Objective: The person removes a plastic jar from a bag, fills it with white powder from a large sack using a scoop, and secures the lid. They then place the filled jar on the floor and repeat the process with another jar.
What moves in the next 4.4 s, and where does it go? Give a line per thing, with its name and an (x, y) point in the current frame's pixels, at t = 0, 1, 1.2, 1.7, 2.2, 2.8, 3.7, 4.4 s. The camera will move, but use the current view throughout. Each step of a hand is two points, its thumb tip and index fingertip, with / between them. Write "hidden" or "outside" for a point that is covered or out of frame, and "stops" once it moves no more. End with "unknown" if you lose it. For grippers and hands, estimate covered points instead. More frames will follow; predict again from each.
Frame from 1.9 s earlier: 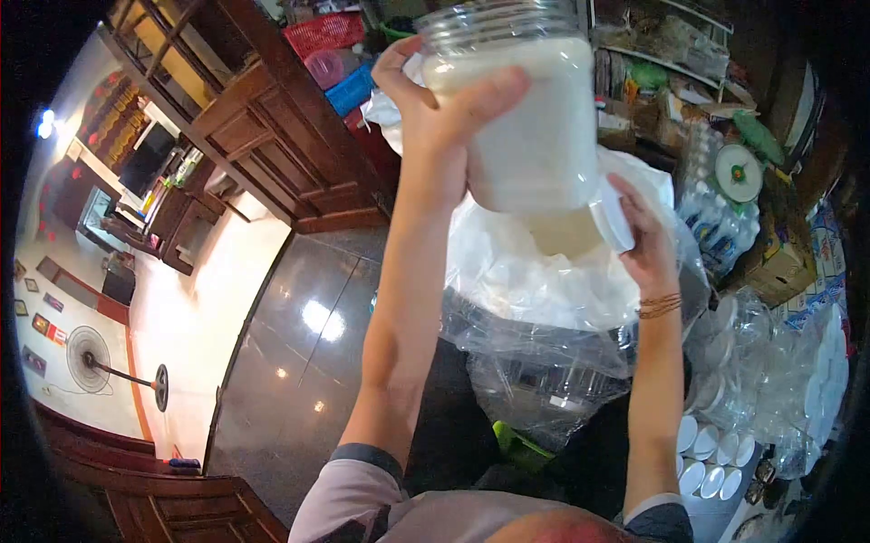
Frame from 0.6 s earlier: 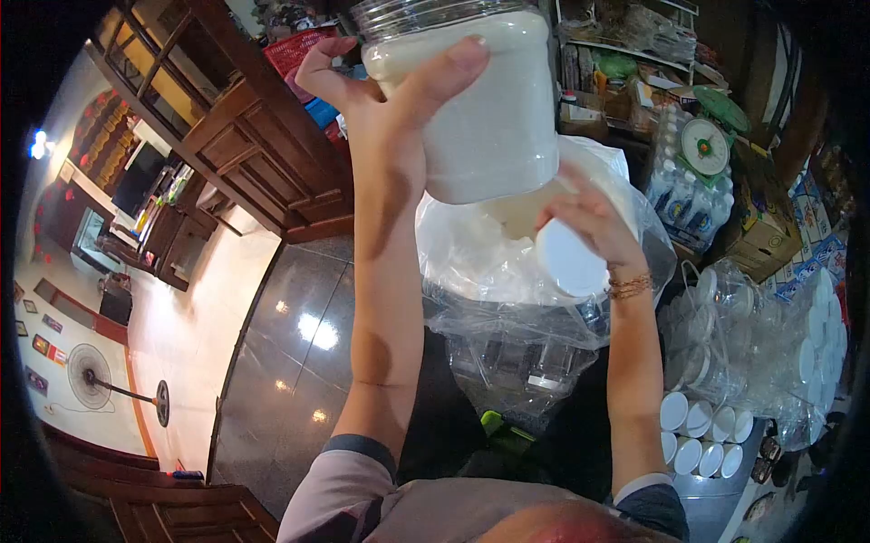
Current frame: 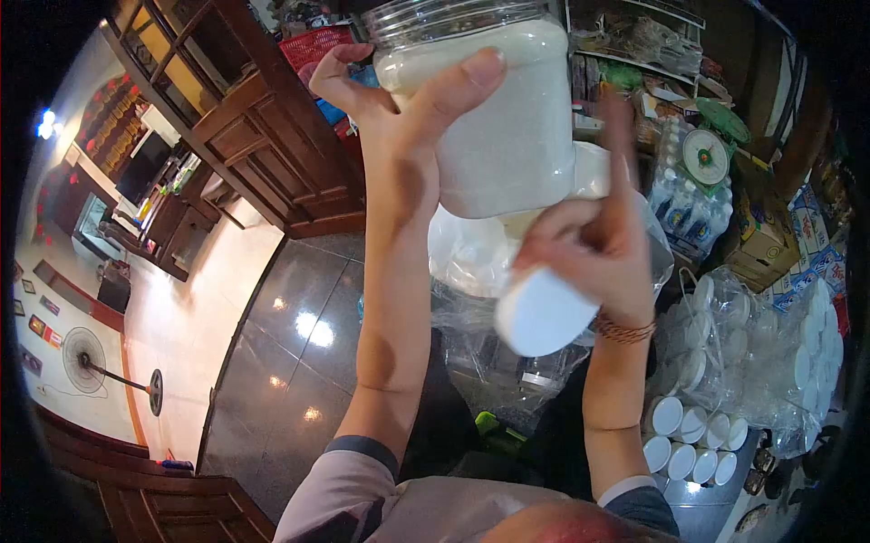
clear plastic jar: (483, 106) (496, 234) (491, 242) (493, 258) (508, 273) (503, 279) (692, 503) (596, 520)
white screw lid: (546, 311) (502, 213) (496, 223) (501, 236) (507, 237) (510, 249) (711, 512) (604, 528)
left hand: (483, 62)/(365, 41) (521, 266)/(453, 188) (506, 280)/(459, 185) (499, 288)/(462, 190) (518, 281)/(479, 201) (514, 298)/(485, 195) (558, 321)/(567, 285) (486, 347)/(484, 316)
right hand: (538, 245)/(613, 107) (491, 228)/(489, 183) (489, 249)/(482, 193) (492, 255)/(481, 206) (494, 243)/(488, 220) (503, 283)/(490, 228) (697, 500)/(723, 495) (598, 516)/(620, 530)

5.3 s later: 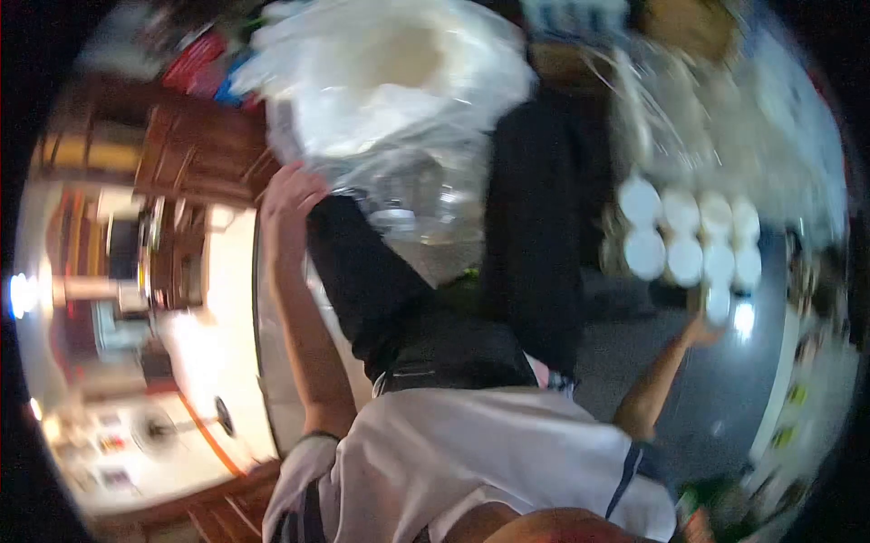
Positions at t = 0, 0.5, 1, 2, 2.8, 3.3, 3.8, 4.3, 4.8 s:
clear plastic jar: hidden hidden hidden (391, 208) (369, 199) (304, 151) (342, 82) (330, 85) (360, 96)
white screw lid: hidden hidden hidden hidden hidden (255, 166) (378, 65) (354, 69) (376, 72)
left hand: (293, 180)/(298, 161) (352, 106)/(352, 95) (330, 102)/(331, 94) (329, 105)/(329, 102) (338, 110)/(340, 102) (281, 111)/(303, 86) (338, 96)/(310, 72) (310, 81)/(339, 75) (303, 84)/(338, 78)
right hand: (702, 306)/(722, 317) (627, 136)/(628, 121) (319, 101)/(317, 91) (399, 213)/(383, 183) (380, 215)/(357, 180) (303, 122)/(294, 99) (375, 40)/(374, 51) (348, 90)/(336, 53) (359, 96)/(349, 59)

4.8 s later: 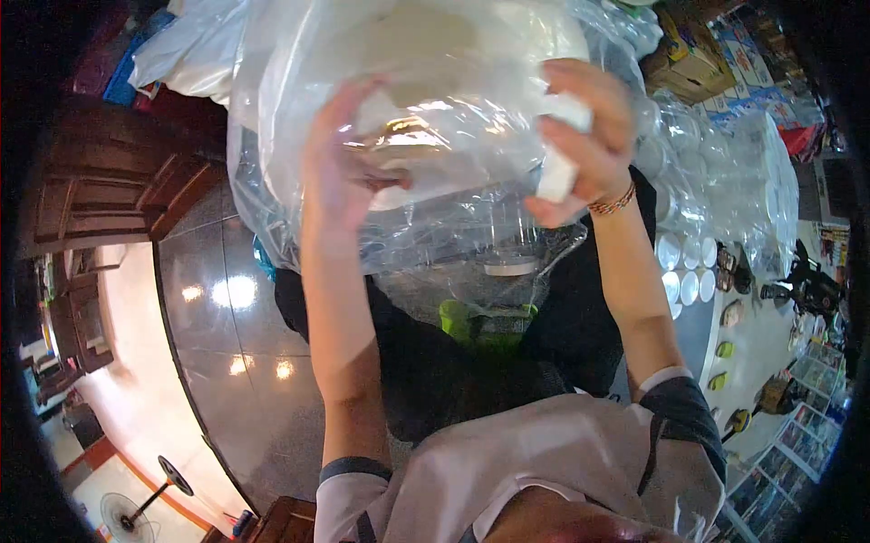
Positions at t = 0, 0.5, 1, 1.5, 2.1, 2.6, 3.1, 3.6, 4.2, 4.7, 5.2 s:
clear plastic jar: (455, 143) (347, 88) (336, 86) (291, 84) (261, 89) (263, 87) (270, 87) (277, 94) (274, 106) (279, 124) (312, 69)
white screw lid: (563, 147) (739, 108) (697, 169) stops
translucent plastic scoop cup: hidden hidden hidden hidden hidden hidden hidden hidden (441, 93) (412, 79) (438, 45)
left hand: (324, 88)/(374, 81) (264, 111)/(325, 87) (269, 139)/(316, 86) (241, 142)/(298, 81) (196, 115)/(263, 53) (194, 115)/(272, 49) (190, 112)/(282, 48) (184, 116)/(273, 45) (205, 107)/(281, 44) (171, 140)/(272, 49) (343, 114)/(270, 44)
right hand: (538, 190)/(551, 109) (736, 104)/(755, 127) (722, 148)/(729, 155) (407, 91)/(405, 95) (417, 51)/(424, 42) (404, 52)/(418, 33) (415, 44)/(425, 39) (406, 45)/(415, 40) (413, 85)/(416, 81) (428, 62)/(430, 70) (483, 24)/(498, 43)

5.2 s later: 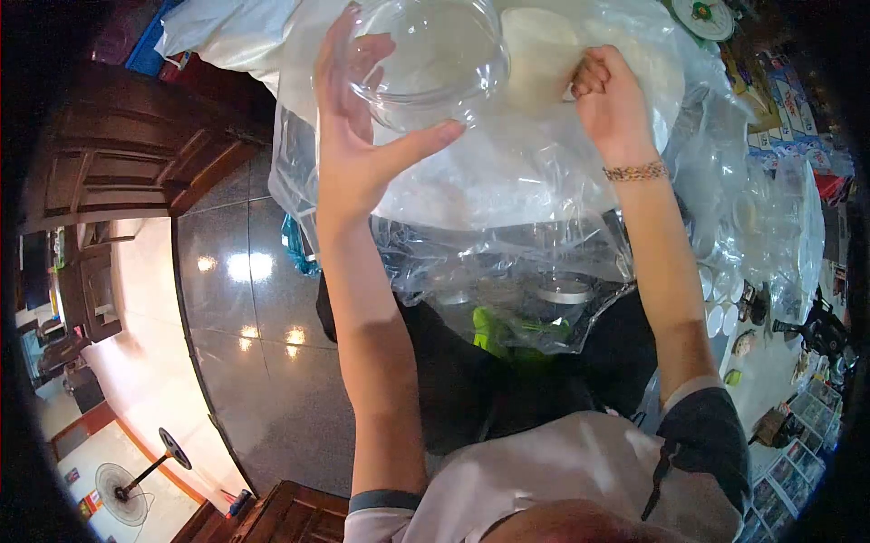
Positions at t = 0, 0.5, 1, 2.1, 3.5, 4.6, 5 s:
clear plastic jar: (424, 65) (475, 70) (487, 76) (453, 64) (431, 59) (402, 53) (399, 60)
translucent plastic scoop cup: (538, 57) (581, 52) (573, 56) (437, 23) hidden (460, 86) (512, 43)
left hand: (454, 129)/(359, 19) (501, 120)/(426, 26) (506, 126)/(441, 35) (498, 100)/(386, 42) (484, 92)/(368, 41) (461, 73)/(342, 44) (458, 73)/(341, 46)
right hand: (589, 45)/(605, 71) (639, 45)/(639, 57) (628, 50)/(629, 64) (473, 40)/(489, 23) (489, 76)/(491, 66) (480, 66)/(483, 78) (560, 32)/(578, 53)

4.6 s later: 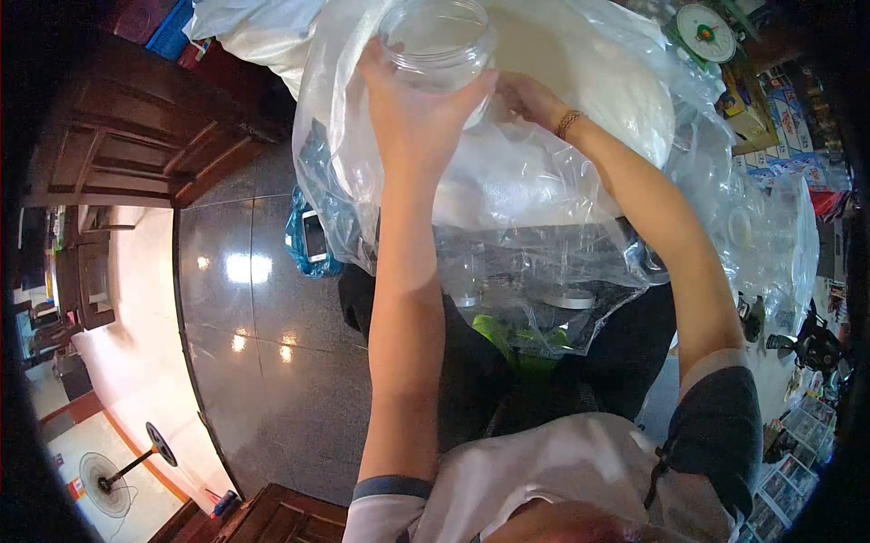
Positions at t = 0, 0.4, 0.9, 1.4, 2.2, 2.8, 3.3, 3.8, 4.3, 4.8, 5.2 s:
clear plastic jar: (438, 57) (433, 63) (480, 85) (484, 94) (490, 96) (495, 97) stops
translucent plastic scoop cup: (478, 95) (532, 58) (557, 55) (541, 62) stops
left hand: (491, 80)/(380, 42) (487, 80)/(379, 45) (510, 117)/(435, 59) (512, 129)/(442, 68) (514, 133)/(448, 72) (518, 135)/(451, 75) stops
right hand: (499, 78)/(501, 89) (576, 50)/(592, 70) (596, 48)/(588, 52) (569, 69)/(572, 68) (568, 73)/(583, 80) (565, 75)/(591, 86) (560, 82)/(576, 88) (558, 88)/(578, 92) (558, 94)/(573, 95) (553, 103)/(565, 98) (549, 111)/(561, 106)

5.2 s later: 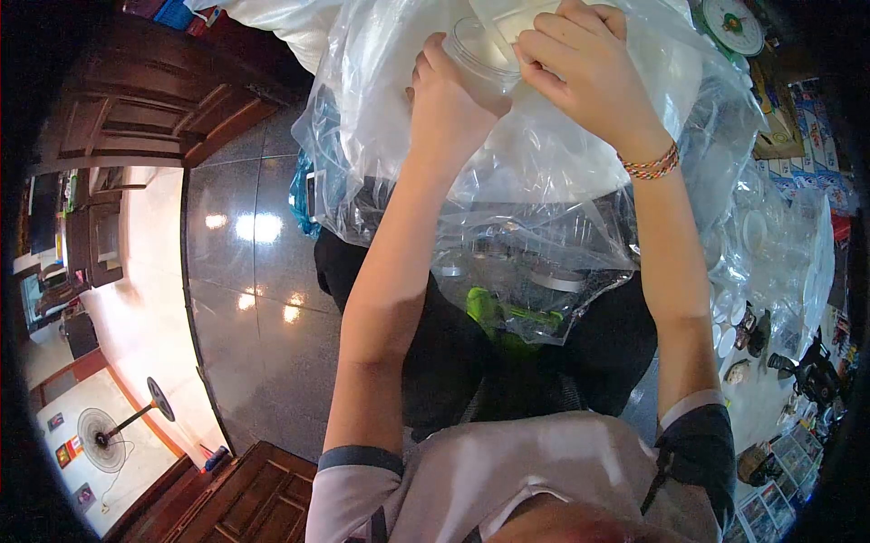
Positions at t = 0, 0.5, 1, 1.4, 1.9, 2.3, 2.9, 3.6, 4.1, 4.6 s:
clear plastic jar: (481, 64) (480, 62) (466, 56) (476, 66) (472, 70) (477, 74) (482, 70) (427, 55) (407, 50) (393, 54)
translucent plastic scoop cup: (518, 20) (531, 9) outside outside (496, 12) (482, 22) (495, 18) (499, 1) (522, 51) hidden
left hand: (504, 104)/(442, 35) (513, 98)/(432, 36) (524, 97)/(410, 46) (525, 104)/(419, 45) (518, 100)/(418, 52) (522, 101)/(426, 49) (522, 104)/(429, 47) (483, 90)/(377, 49) (459, 76)/(351, 45) (438, 77)/(343, 52)
right hand: (526, 67)/(539, 60) (533, 40)/(562, 52) (573, 22)/(600, 38) (600, 11)/(624, 38) (545, 54)/(561, 40) (533, 63)/(539, 50) (542, 45)/(549, 36) (534, 30)/(539, 20) (558, 63)/(566, 62) (508, 38)/(513, 29)

